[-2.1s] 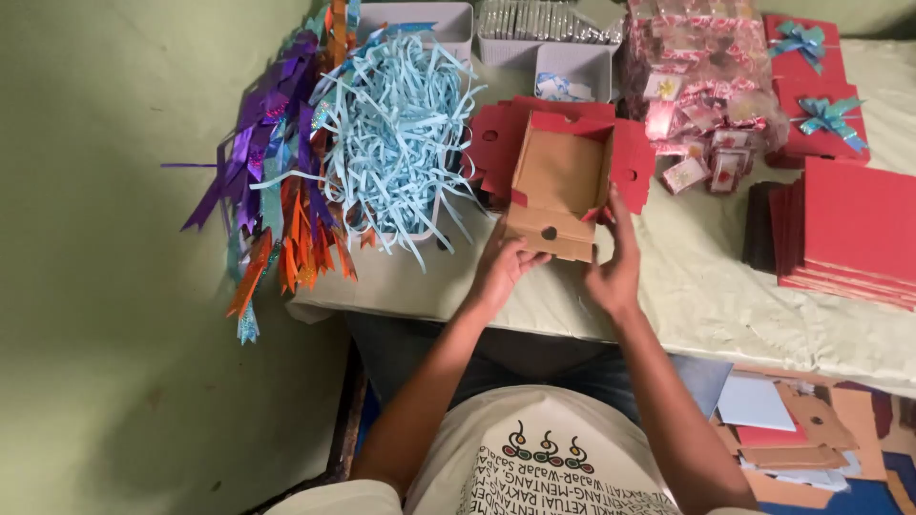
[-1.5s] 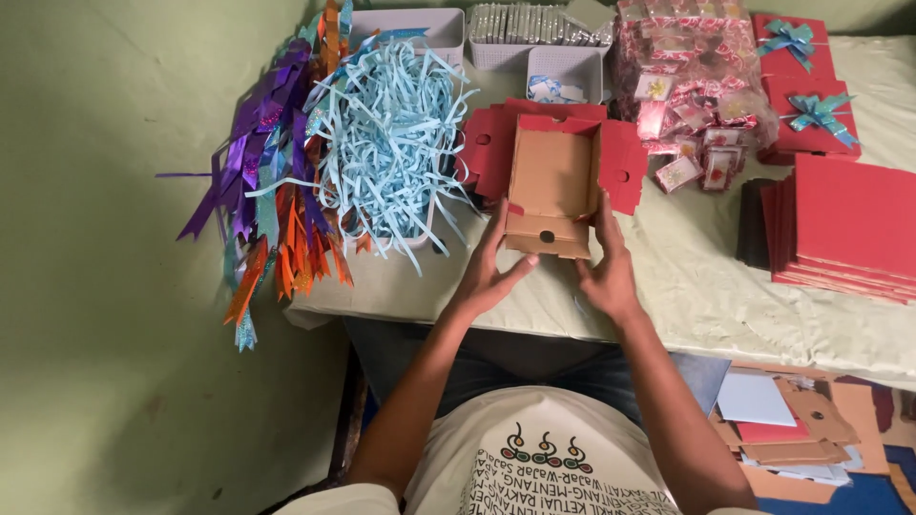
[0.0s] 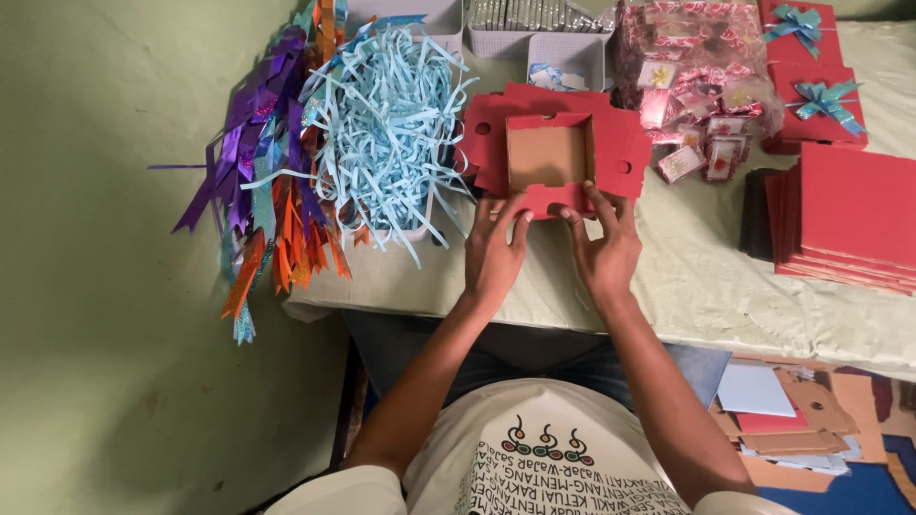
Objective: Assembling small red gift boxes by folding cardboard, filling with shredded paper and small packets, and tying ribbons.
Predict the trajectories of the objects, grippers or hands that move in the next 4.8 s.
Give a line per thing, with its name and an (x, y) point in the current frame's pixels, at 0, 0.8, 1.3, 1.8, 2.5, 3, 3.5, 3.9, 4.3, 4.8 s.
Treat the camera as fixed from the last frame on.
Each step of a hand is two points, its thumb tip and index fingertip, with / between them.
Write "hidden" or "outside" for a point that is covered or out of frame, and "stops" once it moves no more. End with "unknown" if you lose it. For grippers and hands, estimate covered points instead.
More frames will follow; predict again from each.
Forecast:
red cardboard box tray: (550, 162) (553, 181) (551, 179) (556, 169) (579, 146) (552, 142) (555, 141) (546, 184) (557, 198) (556, 196)
left hand: (529, 215)/(524, 197) (533, 245)/(523, 219) (522, 235)/(521, 224) (552, 228)/(523, 202) (537, 210)/(526, 175) (546, 186)/(541, 170) (544, 193)/(481, 141) (534, 245)/(511, 208) (538, 260)/(520, 218) (531, 249)/(512, 227)
right hand: (563, 210)/(586, 186) (564, 239)/(569, 216) (565, 238)/(565, 223) (561, 228)/(580, 221) (582, 199)/(602, 200) (573, 200)/(582, 184) (589, 187)/(585, 195) (574, 239)/(602, 207) (567, 254)/(577, 221) (559, 250)/(570, 223)

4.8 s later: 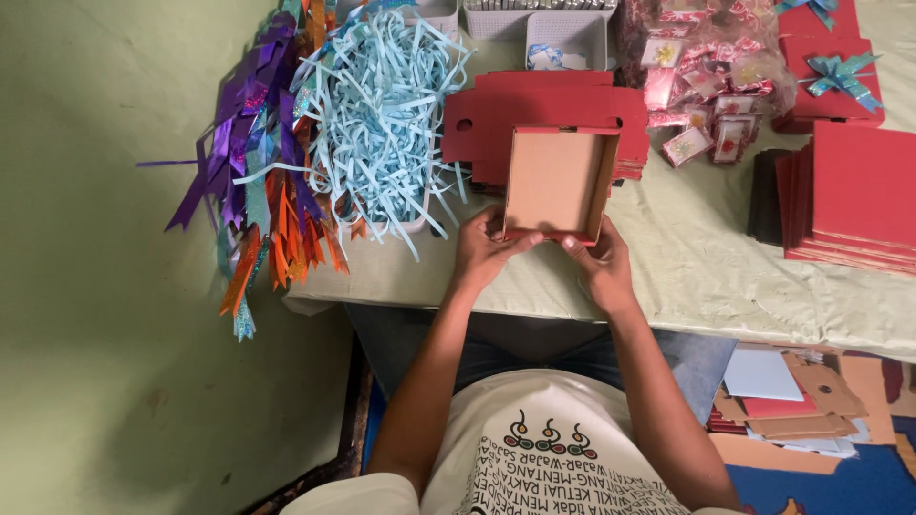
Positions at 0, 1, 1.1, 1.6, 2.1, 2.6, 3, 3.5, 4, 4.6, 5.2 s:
red cardboard box tray: (558, 183) (554, 169) (551, 156) (557, 129) (557, 129) (557, 129) (557, 129) (557, 129) (557, 129) (557, 129) (548, 135)
red cardboard box sleeve: (866, 182) (866, 182) (866, 182) (866, 182) (866, 182) (863, 203) (876, 194) (614, 197) (571, 195) (564, 176) (470, 81)
left hand: (532, 238)/(513, 216) (521, 229)/(499, 186) (520, 213)/(497, 177) (524, 220)/(502, 192) (715, 253)/(724, 236) (852, 215)/(813, 182) (867, 216)/(828, 158) (598, 198)/(569, 162) (566, 173)/(513, 153) (557, 184)/(550, 166) (453, 90)/(455, 97)
right hand: (561, 239)/(573, 211) (609, 187)/(611, 162) (584, 200)/(605, 155) (613, 206)/(647, 180) outside (907, 239)/outside (910, 239)/outside (681, 203)/(684, 197) (569, 206)/(592, 184) (570, 178)/(578, 180) (576, 160)/(594, 145)

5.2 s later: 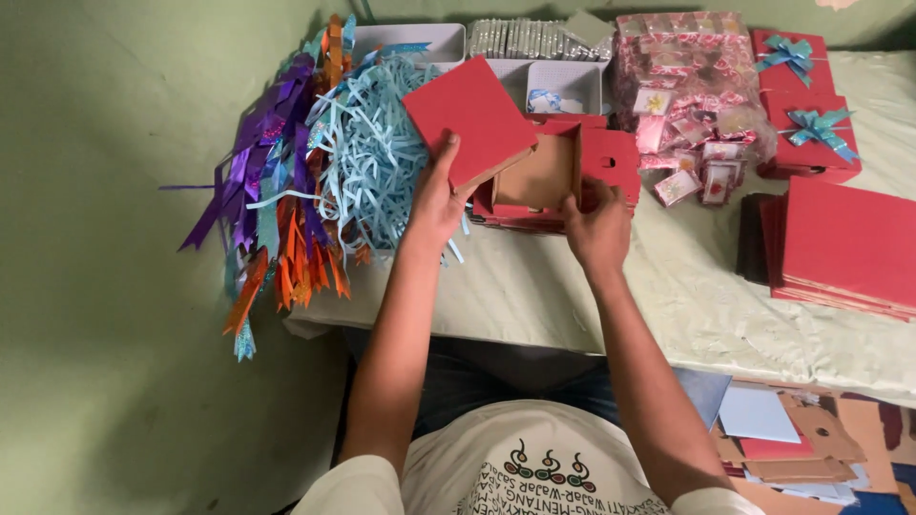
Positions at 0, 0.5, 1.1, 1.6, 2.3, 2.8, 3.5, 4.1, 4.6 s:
red cardboard box tray: (541, 175) (530, 235) (553, 268) (551, 268) (536, 275) (540, 281) (550, 259) (572, 267) (545, 252)
red cardboard box sleeve: (469, 123) (470, 130) (499, 149) (516, 162) (530, 171) (534, 180) (526, 164) (548, 179) (528, 162)
left hand: (454, 132)/(456, 137) (463, 137)/(463, 145) (490, 156)/(487, 158) (506, 168)/(499, 168) (518, 173)/(492, 182) (528, 193)/(495, 187) (523, 169)/(502, 173) (558, 192)/(529, 189) (529, 167)/(479, 173)
right hand: (567, 198)/(584, 184) (578, 244)/(581, 235) (581, 239)/(594, 209) (583, 246)/(598, 206) (567, 255)/(575, 225) (573, 259)/(569, 242) (618, 267)/(593, 249) (636, 260)/(613, 244) (592, 243)/(602, 228)

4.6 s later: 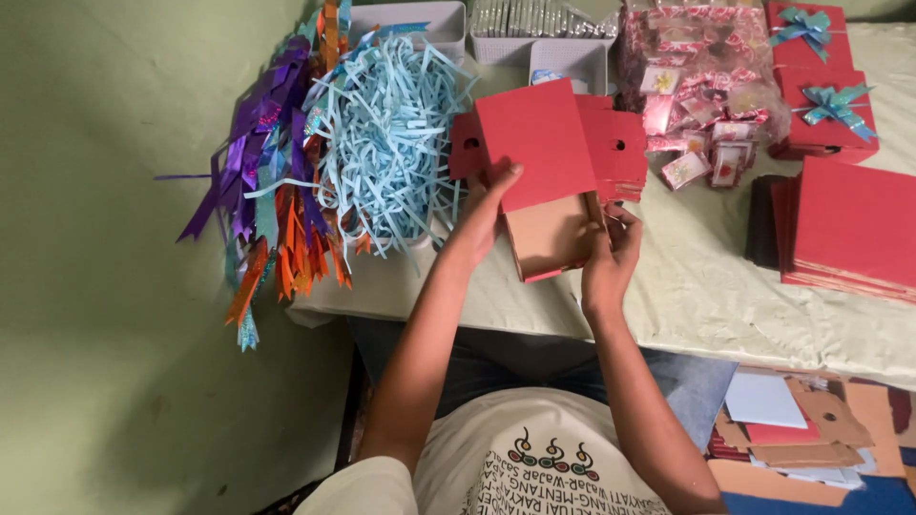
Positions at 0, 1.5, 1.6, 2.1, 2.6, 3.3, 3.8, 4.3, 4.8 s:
red cardboard box tray: (552, 237) (547, 184) stops
red cardboard box sleeve: (535, 145) (567, 112) stops
bunch of light blue shredded paper: hidden hidden hidden (407, 134) (394, 118) (395, 118) (404, 94) (432, 81) (416, 54)
left hand: (537, 148)/(485, 157) (481, 237)/(475, 228) (471, 235)/(469, 225) (415, 180)/(362, 132) (420, 159)/(371, 118) (414, 162)/(388, 141) (420, 164)/(383, 138) (418, 171)/(375, 140) (420, 169)/(375, 142)
right hand: (601, 227)/(612, 213) (397, 164)/(399, 126) (409, 160)/(414, 142) (408, 134)/(404, 122) (394, 128)/(388, 123) (387, 140)/(386, 128) (397, 102)/(392, 92) (434, 89)/(430, 92) (411, 62)/(404, 64)

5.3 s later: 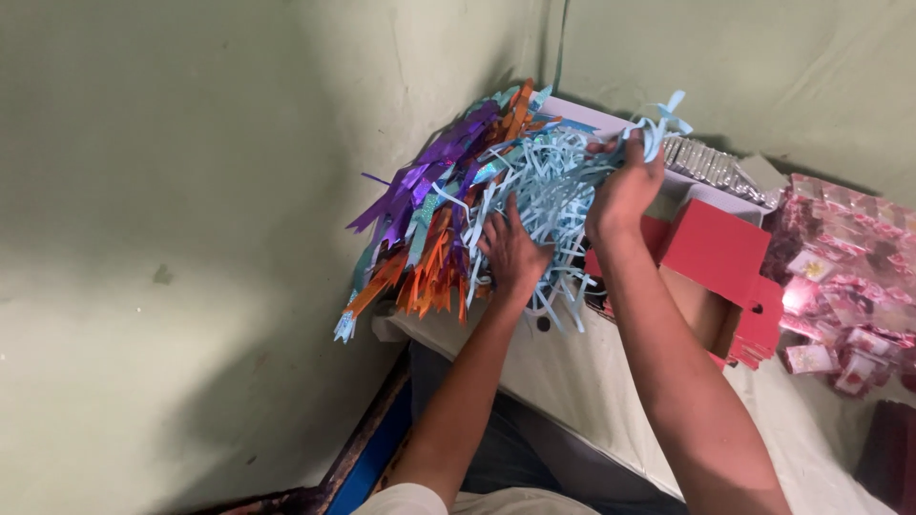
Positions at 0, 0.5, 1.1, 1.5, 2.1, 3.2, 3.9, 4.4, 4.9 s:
bunch of light blue shredded paper: (637, 140) (694, 106) (838, 140) outside (803, 357) (701, 339) (699, 316) (691, 308) (719, 327)
left hand: (552, 239)/(512, 196) (545, 250)/(505, 201) (550, 239)/(491, 188) (560, 256)/(519, 176) (799, 346)/(759, 350) (706, 299)/(704, 308) (781, 342)/(721, 287) (718, 299)/(720, 310) (757, 342)/(756, 302)
right hand: (639, 133)/(631, 132) (717, 83)/(703, 91) outside/(891, 100) outside (837, 330)/(817, 337) (721, 338)/(735, 334) (747, 333)/(741, 329) (732, 333)/(723, 333) (745, 327)/(734, 333)

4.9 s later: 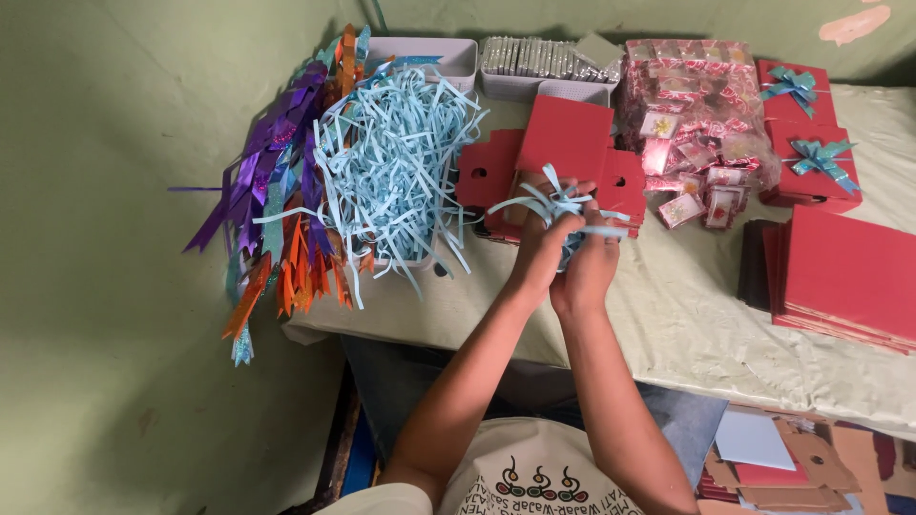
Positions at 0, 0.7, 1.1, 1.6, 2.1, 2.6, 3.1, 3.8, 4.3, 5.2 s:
red cardboard box tray: (527, 193) (527, 193) (527, 193) (527, 193) (527, 193) (549, 212) (533, 213) (540, 211) (546, 213) (539, 209)
bunch of light blue shredded paper: (564, 215) (576, 217) (579, 235) (564, 222) (558, 216) (633, 200) (535, 201) (540, 202) (550, 208) (536, 195)
left hand: (587, 216)/(581, 180) (575, 207)/(602, 193) (552, 201)/(519, 152) (588, 208)/(590, 194) (576, 199)/(548, 168) (539, 199)/(505, 177) (569, 245)/(519, 197) (575, 257)/(529, 209) (585, 248)/(532, 212) (587, 256)/(532, 213)
right hand: (588, 206)/(584, 215) (581, 204)/(574, 222) (597, 203)/(590, 219) (588, 215)/(574, 227) (566, 191)/(553, 220) (643, 171)/(633, 184) (537, 218)/(539, 196) (536, 223)/(554, 184) (592, 212)/(609, 188) (555, 206)/(564, 197)

